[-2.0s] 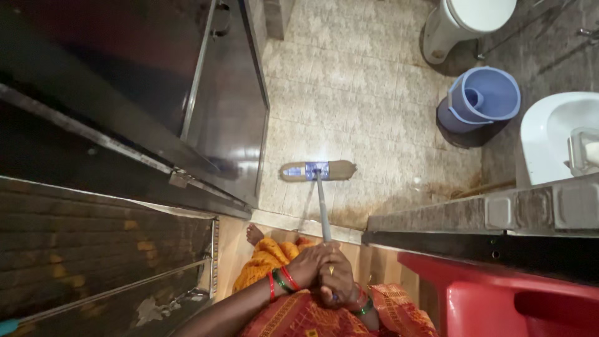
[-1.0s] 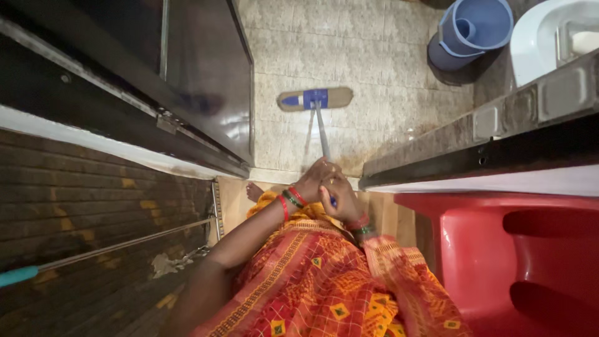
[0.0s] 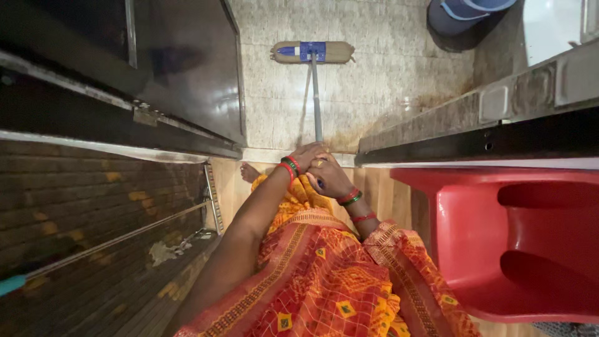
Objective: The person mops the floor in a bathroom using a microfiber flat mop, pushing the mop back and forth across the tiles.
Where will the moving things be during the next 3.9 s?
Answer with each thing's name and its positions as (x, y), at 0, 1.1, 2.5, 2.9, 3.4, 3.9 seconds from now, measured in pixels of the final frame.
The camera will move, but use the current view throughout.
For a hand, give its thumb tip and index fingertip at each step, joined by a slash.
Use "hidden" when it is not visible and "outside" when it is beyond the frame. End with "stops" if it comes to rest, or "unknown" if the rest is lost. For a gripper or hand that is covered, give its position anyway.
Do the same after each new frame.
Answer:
blue and brown flat mop: (314, 54) (279, 86) (262, 115) (264, 73) (265, 60) (271, 130)
left hand: (321, 156)/(328, 144) (312, 176)/(311, 173) (308, 178)/(305, 168) (302, 169)/(298, 160) (299, 148)/(300, 142) (311, 177)/(305, 174)
right hand: (308, 175)/(309, 175) (285, 196)/(296, 194) (283, 207)/(288, 201) (282, 180)/(285, 177) (287, 160)/(288, 162) (283, 187)/(294, 191)

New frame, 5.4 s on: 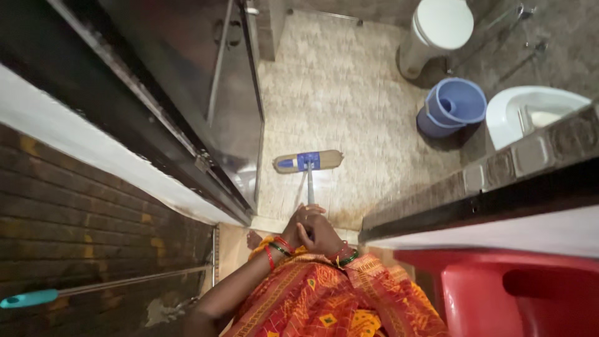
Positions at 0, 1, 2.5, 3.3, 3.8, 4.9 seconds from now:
blue and brown flat mop: (309, 162) (328, 131) (344, 127) (322, 171) (321, 147) (311, 175)
left hand: (319, 230)/(323, 222) (326, 211)/(326, 205) (330, 218)/(333, 216) (335, 242)/(330, 235) (329, 227)/(325, 224) (318, 240)/(319, 228)
right hand: (298, 226)/(303, 231) (309, 216)/(315, 218) (317, 231)/(317, 227) (320, 240)/(327, 246) (313, 228)/(322, 229) (293, 255)/(306, 245)

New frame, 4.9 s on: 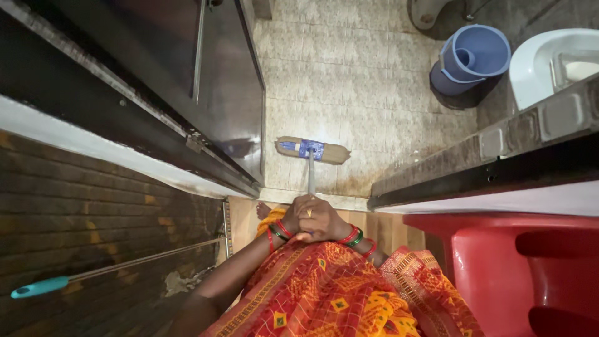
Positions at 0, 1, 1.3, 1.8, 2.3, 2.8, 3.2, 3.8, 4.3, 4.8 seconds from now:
blue and brown flat mop: (312, 151) (310, 101) (302, 134) (298, 147) (293, 102) (297, 96) (304, 145) (310, 121) (318, 96) (324, 145)
left hand: (322, 218)/(322, 205) (327, 181)/(321, 181) (322, 211)/(317, 201) (319, 213)/(318, 205) (308, 181)/(312, 177) (313, 179)/(314, 178) (318, 214)/(317, 200) (323, 209)/(322, 201) (326, 187)/(326, 181) (330, 222)/(331, 212)
right hand: (294, 238)/(309, 227) (305, 190)/(307, 190) (302, 211)/(304, 213) (295, 229)/(300, 228) (288, 193)/(289, 193) (297, 197)/(299, 195) (296, 218)/(297, 215) (295, 222)/(305, 215) (306, 191)/(309, 192) (309, 219)/(316, 224)

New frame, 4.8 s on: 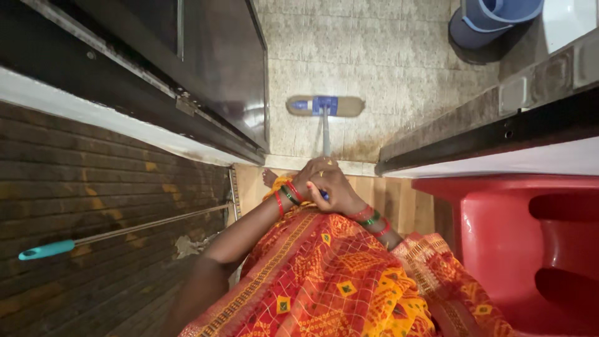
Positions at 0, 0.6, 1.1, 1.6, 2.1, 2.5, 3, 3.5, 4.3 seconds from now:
blue and brown flat mop: (325, 107) (331, 94) (341, 54) (341, 65) (338, 122) (344, 91) (350, 54) (334, 96) (336, 91)
left hand: (333, 189)/(333, 178) (343, 187)/(340, 179) (338, 153)/(343, 144) (338, 168)/(341, 159) (354, 186)/(348, 181) (353, 177)/(353, 170) (350, 143)/(342, 144) (334, 177)/(338, 170) (336, 170)/(337, 167)
right hand: (308, 186)/(316, 191) (320, 187)/(331, 189) (321, 154)/(323, 156) (316, 176)/(316, 179) (332, 196)/(341, 196) (338, 181)/(345, 184) (321, 148)/(327, 155) (311, 181)/(319, 184) (310, 187)/(321, 186)

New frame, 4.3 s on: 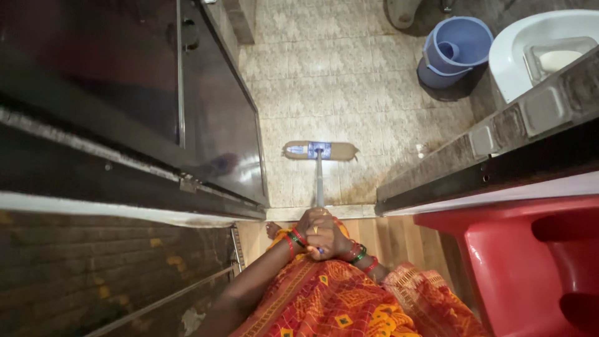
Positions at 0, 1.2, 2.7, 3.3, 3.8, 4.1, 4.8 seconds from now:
blue and brown flat mop: (319, 152) (302, 193) (292, 193) (295, 155) (299, 132) (297, 163) (292, 146)
left hand: (330, 222)/(331, 219) (323, 243)/(322, 228) (325, 241)/(322, 234) (325, 226)/(322, 221) (324, 206)/(318, 207) (320, 228)/(318, 222) (323, 230)/(323, 224)
right hand: (307, 247)/(317, 244) (294, 258)/(305, 252) (300, 256)/(303, 253) (293, 247)/(307, 245) (294, 220)/(300, 225) (285, 248)/(291, 246) (290, 259)/(295, 251)

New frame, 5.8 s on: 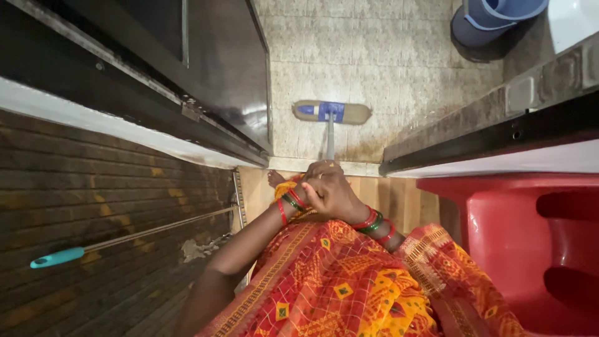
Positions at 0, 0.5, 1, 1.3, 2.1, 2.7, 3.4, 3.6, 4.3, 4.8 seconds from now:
blue and brown flat mop: (331, 113) (340, 102) (348, 65) (343, 93) (326, 113) (329, 67) (317, 140) (315, 138) (315, 102) (320, 75)
left hand: (335, 188)/(337, 176) (349, 192)/(349, 185) (337, 167)/(346, 149) (337, 176)/(343, 163) (329, 187)/(325, 175) (335, 161)/(334, 153) (329, 187)/(324, 186) (332, 185)/(328, 184) (334, 165)/(330, 163) (334, 162)/(326, 161)
right hand: (304, 186)/(314, 193) (321, 211)/(331, 205) (317, 168)/(322, 165) (316, 181)/(319, 180) (301, 208)/(315, 204) (299, 169)/(305, 166) (302, 196)/(315, 199) (301, 200)/(311, 200) (301, 173)/(311, 175) (305, 176)/(305, 174)

